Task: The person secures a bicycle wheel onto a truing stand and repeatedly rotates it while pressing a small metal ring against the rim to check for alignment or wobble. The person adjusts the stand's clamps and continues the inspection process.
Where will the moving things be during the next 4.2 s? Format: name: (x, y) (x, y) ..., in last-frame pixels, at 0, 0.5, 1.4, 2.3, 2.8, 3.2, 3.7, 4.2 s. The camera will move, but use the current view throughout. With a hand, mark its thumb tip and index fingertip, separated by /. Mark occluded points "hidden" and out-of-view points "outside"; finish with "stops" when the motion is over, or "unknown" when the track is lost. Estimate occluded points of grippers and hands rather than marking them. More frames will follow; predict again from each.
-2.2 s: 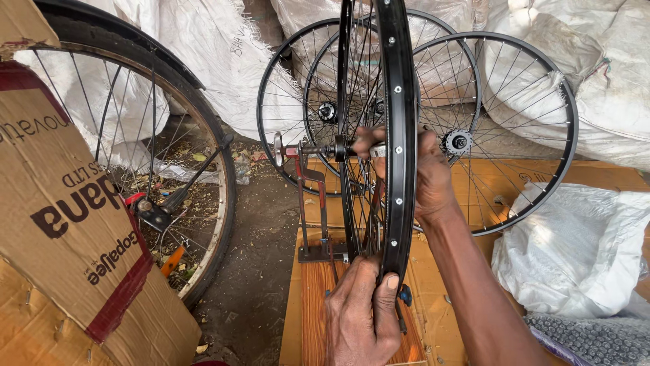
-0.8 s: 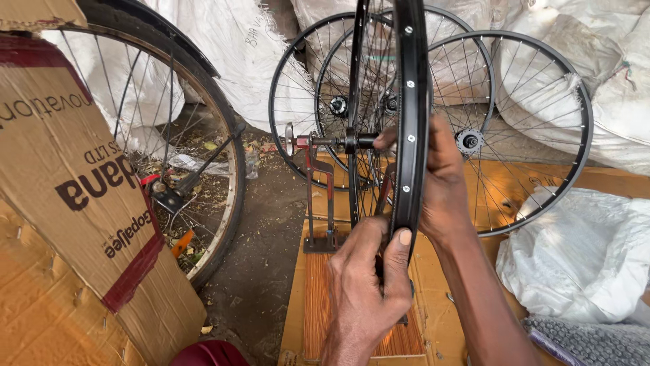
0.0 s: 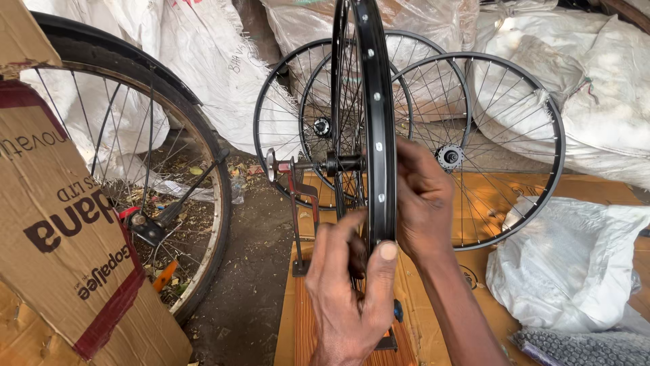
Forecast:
small metal ring spoke wrench: hidden (364, 150) hidden hidden (361, 143) (361, 139) (361, 135) (366, 150)
left hand: (381, 240)/(364, 216) (378, 259)/(369, 229) (384, 233)/(360, 193) (383, 222)/(358, 169) (377, 223)/(354, 173) (378, 233)/(352, 193) (378, 263)/(366, 226) (380, 261)/(368, 225)
right hand: (384, 164)/(385, 138) (383, 154)/(359, 140) (383, 137)/(386, 123) (368, 156)/(377, 125) (361, 150)/(392, 153) (374, 162)/(383, 133) (364, 151)/(365, 128) (376, 123)/(361, 138)

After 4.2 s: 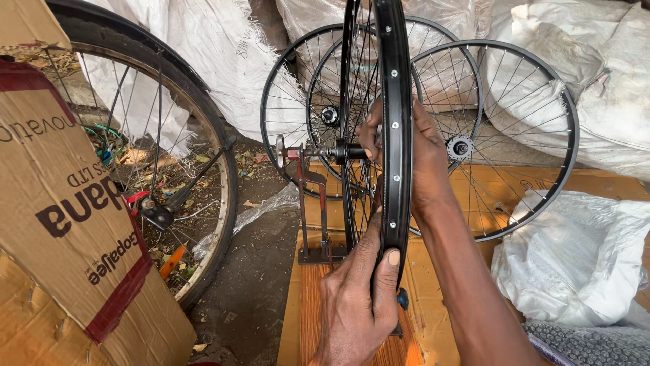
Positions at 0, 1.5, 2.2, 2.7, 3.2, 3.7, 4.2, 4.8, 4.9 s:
black spoked bicycle wheel: (391, 144) (391, 143) (392, 145) (390, 146) (392, 145) (395, 144) (391, 159) (388, 176) (389, 179)
small metal ring spoke wrench: (379, 137) hidden (381, 135) (375, 144) (378, 136) (403, 143) (427, 149) (429, 340) (421, 350)
left hand: (390, 252)/(378, 215) (399, 206)/(368, 161) (391, 253)/(384, 219) (390, 249)/(383, 222) (395, 213)/(370, 170) (394, 219)/(374, 174) (386, 250)/(377, 217) (320, 249)/(337, 234) (326, 233)/(342, 212)
right hand: (390, 109)/(374, 125) (403, 136)/(409, 126) (383, 154)/(386, 118) (406, 127)/(380, 121) (395, 147)/(388, 132) (368, 144)/(412, 156) (421, 170)/(431, 170) (425, 345)/(429, 354) (416, 353)/(421, 361)

